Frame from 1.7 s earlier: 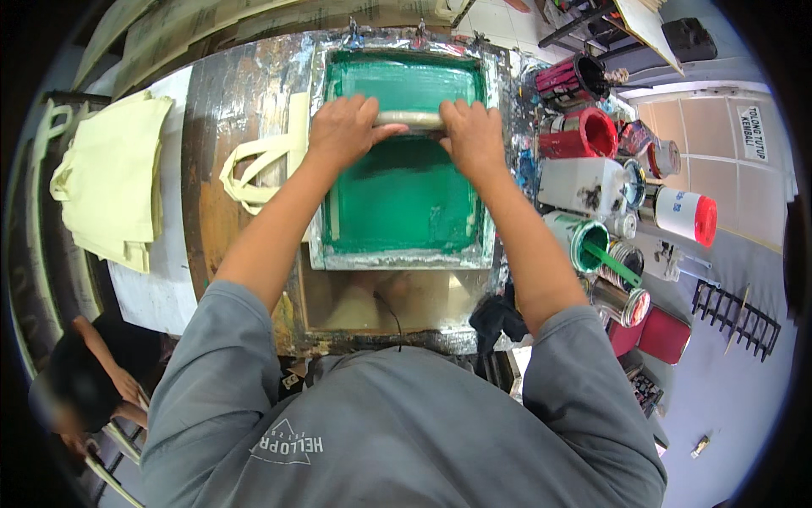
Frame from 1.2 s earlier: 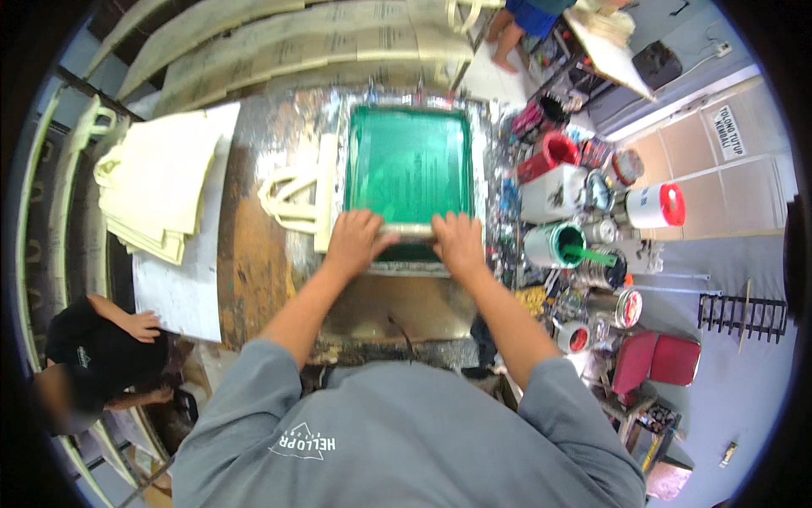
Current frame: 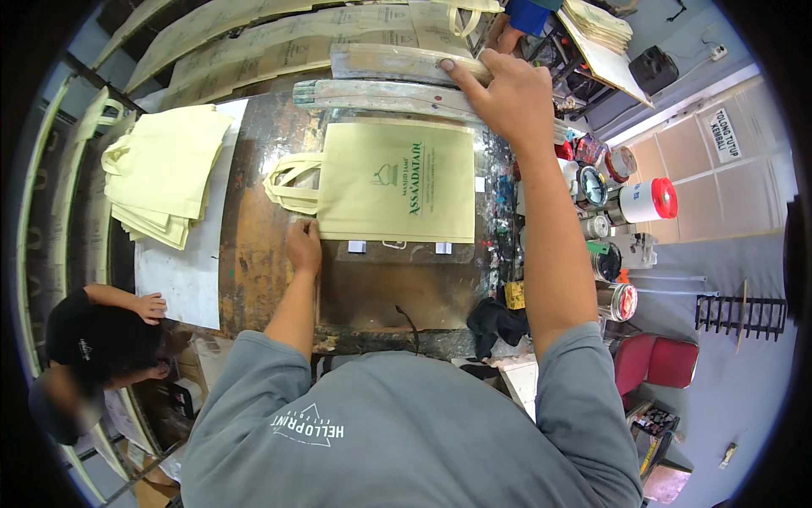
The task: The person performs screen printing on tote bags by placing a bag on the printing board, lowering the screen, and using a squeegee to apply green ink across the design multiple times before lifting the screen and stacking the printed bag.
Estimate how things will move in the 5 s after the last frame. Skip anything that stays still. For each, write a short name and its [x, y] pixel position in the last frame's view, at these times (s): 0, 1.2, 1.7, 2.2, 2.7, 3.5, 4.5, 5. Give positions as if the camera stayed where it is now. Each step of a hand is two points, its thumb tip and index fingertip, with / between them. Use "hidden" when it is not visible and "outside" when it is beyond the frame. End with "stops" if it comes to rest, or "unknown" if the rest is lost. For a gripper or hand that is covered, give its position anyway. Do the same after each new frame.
wooden squeegee: [412, 63] [408, 51] [408, 58] [407, 201] [402, 175] [406, 143] [408, 199] [407, 51]
green-inked printing screen frame: [412, 100] [411, 87] [411, 94] [406, 170] [408, 173] [408, 174] [413, 154] [391, 89]
pale yellow tote bag: [396, 182] [252, 297] [252, 297] [252, 297] [252, 297] hidden hidden hidden
pale yellow tote bag: hidden [315, 177] [315, 177] [315, 177] [315, 177] [315, 177] [315, 177] [399, 175]
left hand: [320, 221]/[310, 225] [354, 250]/[332, 218] [432, 237]/[406, 187] [301, 233]/[348, 237] [311, 238]/[351, 248] [394, 148]/[368, 141] [348, 232]/[320, 206] [343, 218]/[331, 212]
right hand: [446, 67]/[489, 82] [443, 55]/[485, 64] [447, 66]/[491, 82] [449, 223]/[452, 194] [440, 185]/[437, 171] [436, 159]/[436, 139] [427, 213]/[455, 189] [450, 54]/[488, 60]

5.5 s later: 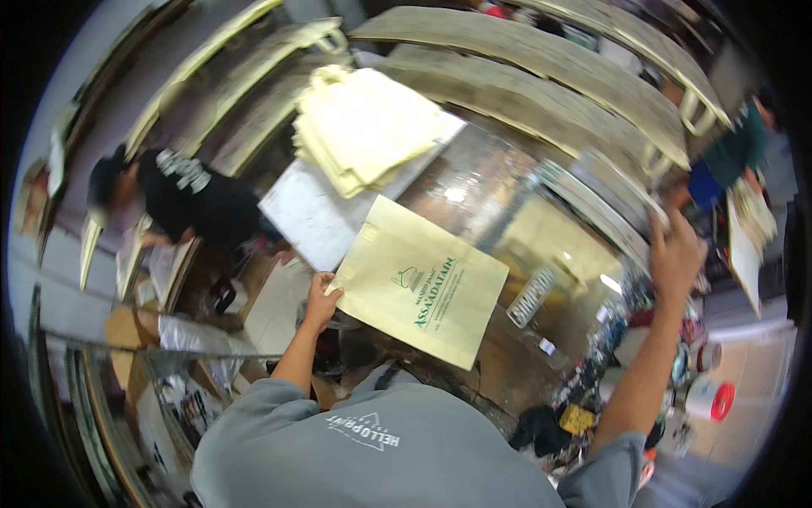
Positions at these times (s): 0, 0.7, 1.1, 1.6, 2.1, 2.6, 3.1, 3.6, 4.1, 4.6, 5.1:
wooden squeegee: [619, 190] [649, 221] [633, 223] [624, 210] [623, 203] [627, 221] [620, 206] [624, 185] [631, 195] [634, 183] [631, 189]
green-inked printing screen frame: [594, 218] [598, 221] [595, 226] [598, 226] [597, 219] [596, 227] [604, 219] [614, 219] [625, 234] [631, 222] [629, 228]
pale yellow tote bag: [421, 282] [235, 216] [235, 216] [235, 216] [235, 216] hidden hidden hidden hidden hidden hidden
bunch of pale yellow tote bags: [368, 121] [368, 121] [379, 116] [377, 112] [366, 116] [369, 111] [369, 106] [517, 240] [544, 284] [545, 280] [545, 287]
left hand: [342, 289]/[334, 276] [418, 164]/[400, 138] [405, 164]/[397, 154] [369, 149]/[367, 136] [364, 149]/[355, 136] [390, 154]/[378, 139] [396, 130]/[395, 133] [553, 283]/[554, 282] [584, 286]/[593, 269] [554, 268]/[574, 234] [558, 273]/[582, 241]
right hand: [654, 213]/[670, 215] [668, 230]/[676, 242] [662, 241]/[676, 243] [654, 227]/[670, 234] [655, 222]/[672, 231] [652, 240]/[668, 243] [646, 225]/[662, 240] [649, 202]/[666, 218] [653, 202]/[664, 217] [659, 193]/[668, 214] [659, 197]/[666, 226]

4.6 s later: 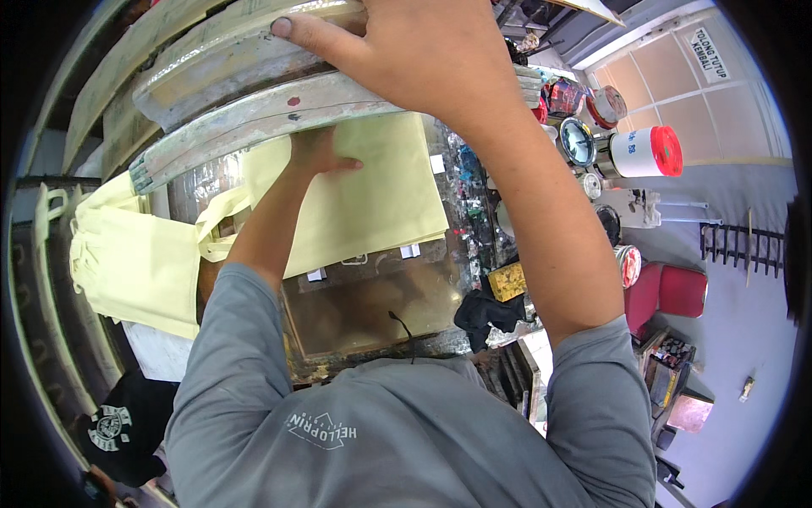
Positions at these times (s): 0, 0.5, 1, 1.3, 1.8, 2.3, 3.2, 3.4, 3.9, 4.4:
wooden squeegee: [254, 53] [250, 71] [274, 65] [285, 62] [271, 60] [267, 71] [263, 83] [266, 88] [285, 102] [347, 214]
green-inked printing screen frame: [298, 107] [301, 120] [281, 118] [273, 118] [276, 123] [304, 127] [274, 136] [278, 140] [298, 153] [341, 185]
bunch of pale yellow tote bags: [349, 190] [356, 197] [344, 194] [341, 189] [341, 192] [346, 191] [348, 187] [257, 209] stops
pale yellow tote bag: hidden hidden [345, 190] [342, 185] [342, 188] [346, 189] [348, 184] [257, 209] stops
left hand: [352, 165]/[342, 115] [359, 166]/[354, 114] [386, 262]/[390, 242] [385, 252]/[395, 236] [365, 260]/[353, 231] [285, 211]/[257, 205] [292, 229]/[272, 205] [304, 272]/[307, 255] [288, 266]/[287, 225] [264, 284]/[316, 267]
right hand: [300, 18]/[371, 16] [299, 26]/[379, 37] [306, 29]/[384, 43] [308, 32]/[380, 21] [319, 42]/[375, 17] [307, 42]/[376, 34] [301, 47]/[368, 32] [310, 55]/[384, 48] [346, 110]/[384, 66] [394, 226]/[383, 197]

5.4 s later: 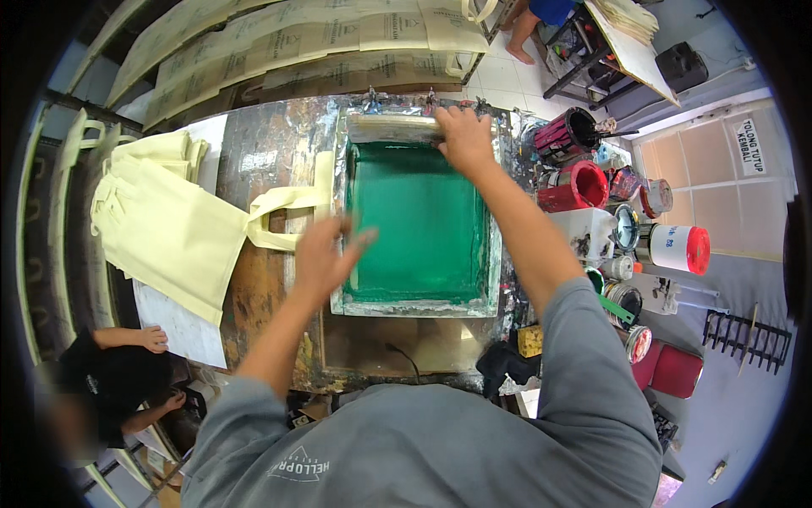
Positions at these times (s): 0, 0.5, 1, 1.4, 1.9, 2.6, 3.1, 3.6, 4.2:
wooden squeegee: [406, 127] [415, 148] [411, 164] [411, 228] [408, 278] [408, 300] [397, 145] [397, 87] [396, 119]
green-inked printing screen frame: [416, 210] [416, 210] [416, 210] [416, 210] [416, 210] [417, 217] [406, 169] [407, 127] [417, 150]
pale yellow tote bag: [311, 210] [311, 210] [311, 210] [311, 210] [311, 210] [311, 210] [311, 210] [396, 235] [169, 484]
left hand: [375, 240]/[355, 232] [410, 156]/[377, 144] [411, 174]/[375, 162] [408, 240]/[374, 226] [403, 288]/[372, 272] [351, 315]/[323, 281] [340, 262]/[304, 248] [293, 247]/[290, 248] [362, 288]/[336, 244]
right hand: [441, 147]/[439, 117] [444, 164]/[440, 140] [442, 180]/[438, 155] [440, 242]/[439, 220] [439, 286]/[434, 267] [430, 314]/[439, 290] [439, 160]/[502, 143] [449, 96]/[512, 106] [436, 132]/[504, 120]

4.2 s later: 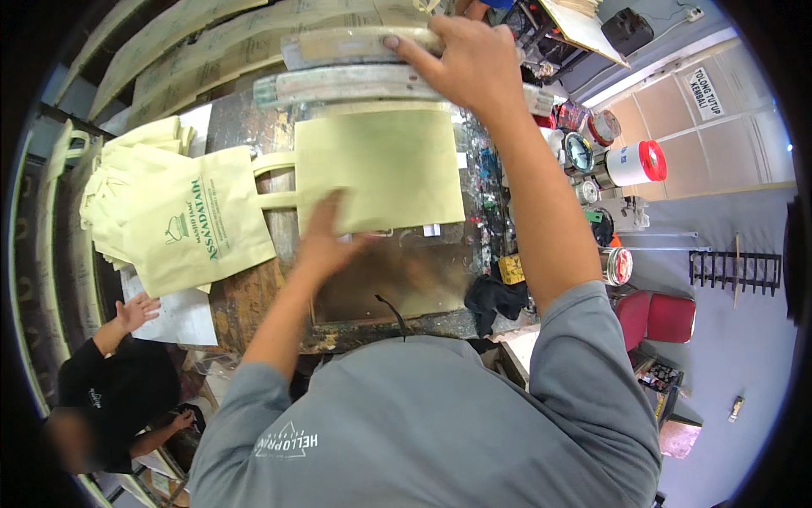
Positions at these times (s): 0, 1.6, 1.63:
wooden squeegee: [364, 46] [380, 128] [379, 122]
green-inked printing screen frame: [381, 85] [387, 163] [386, 163]
left hand: [344, 234]/[317, 196] [300, 246]/[342, 253] [301, 245]/[342, 254]
right hand: [391, 46]/[439, 43] [405, 135]/[400, 122] [404, 130]/[398, 115]

